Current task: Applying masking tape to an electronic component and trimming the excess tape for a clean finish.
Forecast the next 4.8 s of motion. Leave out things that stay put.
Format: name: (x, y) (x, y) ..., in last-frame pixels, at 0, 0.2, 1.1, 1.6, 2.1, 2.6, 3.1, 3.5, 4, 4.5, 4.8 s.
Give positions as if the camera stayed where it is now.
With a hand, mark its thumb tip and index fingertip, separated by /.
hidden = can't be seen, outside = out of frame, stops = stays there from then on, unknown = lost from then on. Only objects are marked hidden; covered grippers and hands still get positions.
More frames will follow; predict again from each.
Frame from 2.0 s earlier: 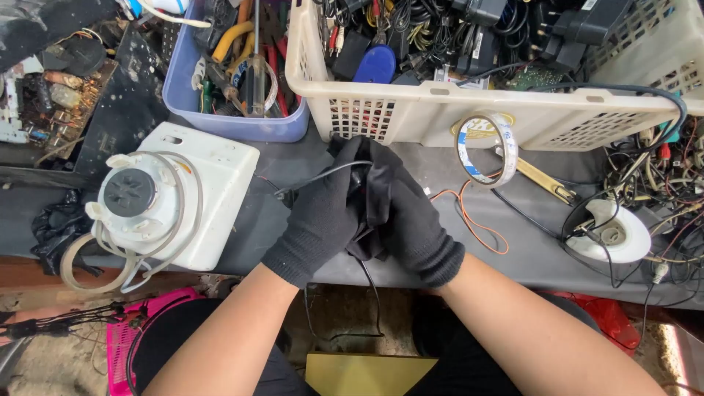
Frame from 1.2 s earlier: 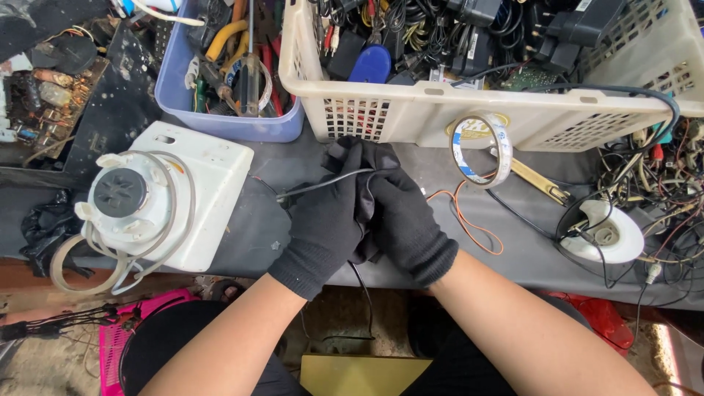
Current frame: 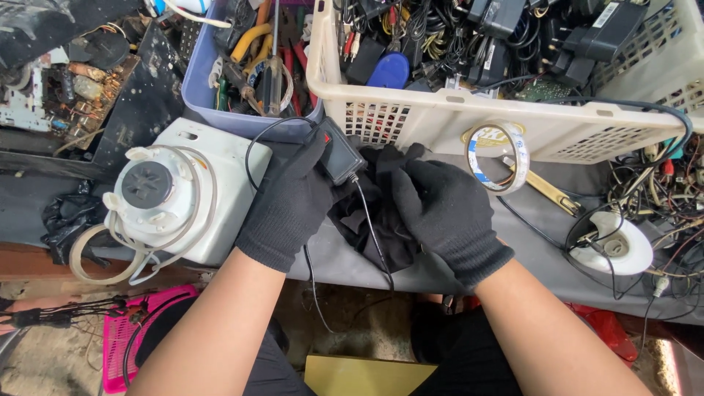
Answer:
black power adapter with red switch and cable: (338, 152) (344, 155) (363, 180) (387, 176) (421, 150) (385, 165) (379, 201) (404, 218) (375, 233) (399, 193) (404, 193)
left hand: (323, 106)/(336, 112) (330, 127)/(341, 121) (384, 164)/(377, 158) (393, 172)/(389, 153) (415, 263)/(406, 239) (379, 237)/(371, 250) (356, 175)/(357, 179) (364, 153)/(372, 154) (383, 150)/(387, 140) (402, 206)/(403, 156) (388, 201)/(375, 215)
right hand: (399, 177)/(400, 180) (398, 171)/(394, 162) (385, 171)/(381, 147) (373, 175)/(379, 154) (423, 148)/(423, 123) (392, 163)/(381, 132) (372, 175)/(368, 185) (414, 152)/(402, 181) (368, 192)/(358, 194) (418, 136)/(403, 153) (427, 133)/(410, 152)

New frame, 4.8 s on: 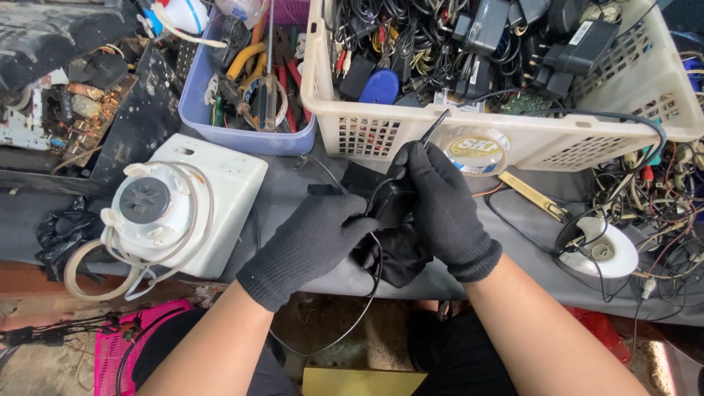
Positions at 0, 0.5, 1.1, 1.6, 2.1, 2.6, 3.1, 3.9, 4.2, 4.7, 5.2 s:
black power adapter with red switch and cable: (393, 202) (417, 231) (368, 247) (368, 258) (370, 262) (376, 258) (383, 246) (392, 251) (380, 255) (379, 253) (367, 260)
left hand: (377, 211)/(365, 225) (344, 168)/(336, 180) (343, 156)/(357, 158) (365, 189)/(348, 154) (371, 191)/(344, 159) (367, 185)/(374, 161) (377, 165)/(384, 171) (343, 169)/(348, 186) (344, 160)/(342, 185) (362, 161)/(372, 148) (366, 174)/(371, 162)
right hand: (412, 144)/(397, 163) (406, 150)/(393, 168) (344, 180)/(339, 177) (345, 195)/(345, 196) (353, 194)/(352, 191) (355, 185)/(347, 193) (367, 181)/(357, 182) (359, 184)/(344, 182) (360, 183)/(348, 181) (359, 181)/(351, 181) (353, 191)/(346, 187)

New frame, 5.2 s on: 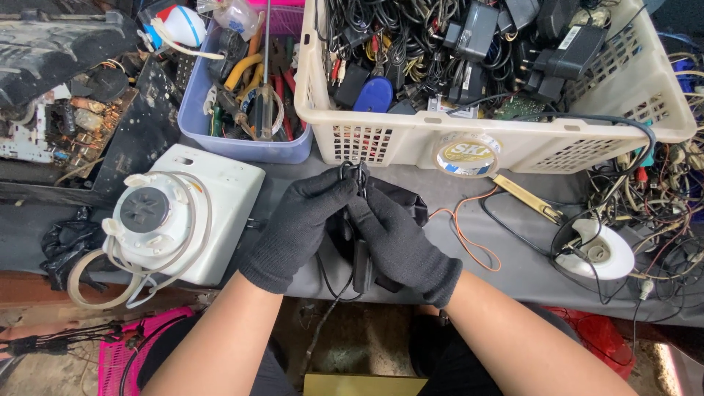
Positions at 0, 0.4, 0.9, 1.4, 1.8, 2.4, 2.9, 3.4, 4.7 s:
black power adapter with red switch and cable: (362, 265) (366, 267) (376, 253) (389, 244) (380, 262) (373, 264) (371, 279) (362, 277) (361, 273)
left hand: (359, 181)/(364, 169) (358, 183)/(353, 180) (375, 195)/(361, 180) (351, 213)/(351, 224) (341, 183)/(335, 187) (360, 191)/(362, 185) (355, 183)/(362, 184) (355, 190)/(361, 187) (337, 160)/(347, 203)
right hand: (347, 197)/(341, 194) (340, 192)/(335, 178) (364, 180)/(357, 173) (369, 171)/(369, 174) (344, 196)/(339, 193) (355, 196)/(343, 196) (358, 210)/(346, 217) (358, 212)/(343, 214) (318, 218)/(329, 223)

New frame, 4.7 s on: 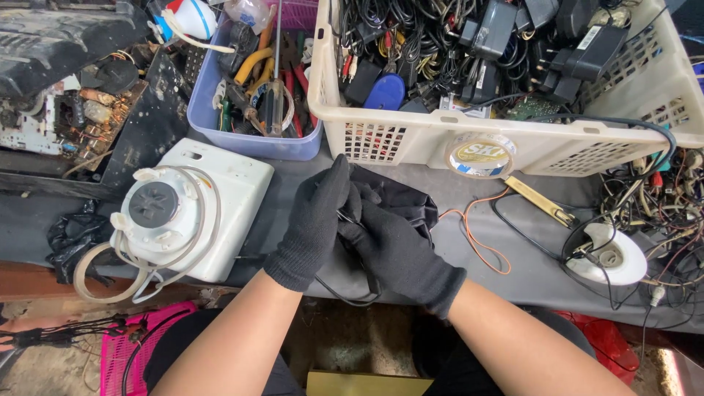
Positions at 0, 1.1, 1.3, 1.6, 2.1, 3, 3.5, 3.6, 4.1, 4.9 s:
black power adapter with red switch and cable: (372, 273) (544, 266) (603, 259) outside outside (552, 252) (537, 251) (523, 253) (463, 239) (427, 238)
tape roll with white and blue core: (481, 154) (482, 167) (492, 161) (508, 162) (512, 165) (506, 164) (505, 188) (504, 201) (412, 204) (376, 203)
left hand: (350, 158)/(360, 201) (450, 159)/(445, 168) (504, 184)/(493, 167) (526, 173)/(509, 186) (524, 173)/(510, 185) (504, 156)/(506, 173) (500, 200)/(490, 205) (498, 212)/(486, 224) (412, 224)/(409, 217) (381, 223)/(381, 209)
right hand: (330, 216)/(340, 221) (543, 183)/(531, 203) (629, 180)/(605, 201) outside outside (548, 186)/(530, 179) (534, 180)/(514, 171) (522, 180)/(504, 169) (436, 194)/(427, 166) (393, 179)/(375, 169)

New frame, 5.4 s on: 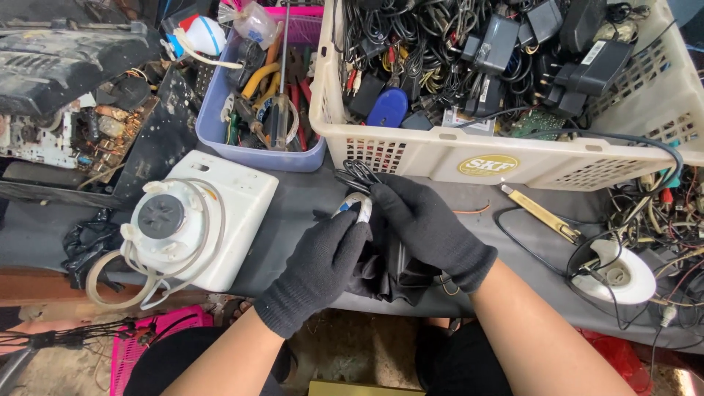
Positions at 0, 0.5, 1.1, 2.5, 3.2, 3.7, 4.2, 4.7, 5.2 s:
black power adapter with red switch and cable: (397, 247) (399, 267) (396, 275) (380, 253) (374, 248) (377, 250) (372, 259) stops
tape roll with white and blue core: (355, 211) (354, 230) (347, 248) (337, 243) (348, 230) (342, 222) (334, 207) (335, 204) (335, 199)
left hand: (363, 222)/(365, 226) (338, 218)/(327, 167) (342, 230)/(348, 198) (335, 205)/(341, 199) (352, 222)/(344, 179) (326, 229)/(341, 185) (338, 221)/(335, 182) (338, 229)/(341, 173) (342, 217)/(335, 166)
right hand: (376, 186)/(364, 183) (366, 199)/(350, 196) (354, 215)/(339, 213) (344, 227)/(332, 194) (340, 223)/(335, 203) (343, 223)/(346, 198) (344, 236)/(343, 234) (340, 234)/(343, 229) (340, 234)/(348, 226)

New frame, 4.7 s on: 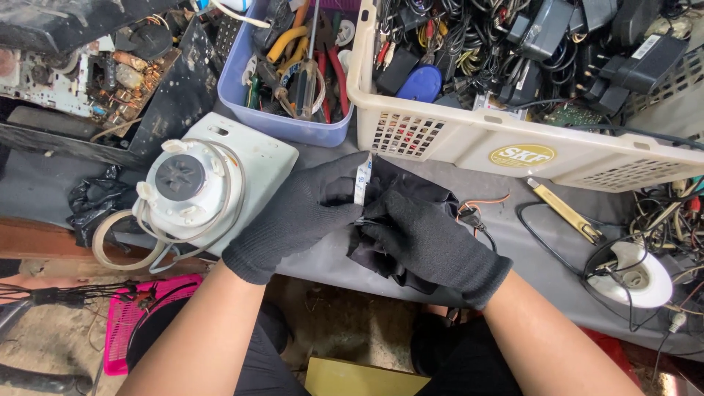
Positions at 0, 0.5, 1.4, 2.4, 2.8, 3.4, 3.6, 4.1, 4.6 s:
black power adapter with red switch and cable: (394, 242) (395, 241) (407, 234) (421, 235) (431, 237) (432, 239) (424, 237) (435, 245) (422, 245)
tape roll with white and blue core: (363, 183) (363, 177) (368, 176) (381, 186) (401, 200) (393, 215) (394, 216) (381, 214) (378, 211)
left hand: (365, 209)/(370, 151) (370, 197)/(365, 143) (388, 216)/(382, 191) (387, 227)/(388, 214) (400, 239)/(401, 228) (397, 242)/(395, 245) (404, 247)/(402, 250) (357, 219)/(385, 212) (385, 201)/(380, 198)
right hand: (367, 214)/(369, 210) (367, 214)/(373, 207) (382, 197)/(378, 194) (396, 185)/(397, 182) (418, 169)/(414, 167) (410, 172)/(404, 180) (411, 170)/(407, 177) (411, 174)/(405, 180) (398, 183)/(396, 185)

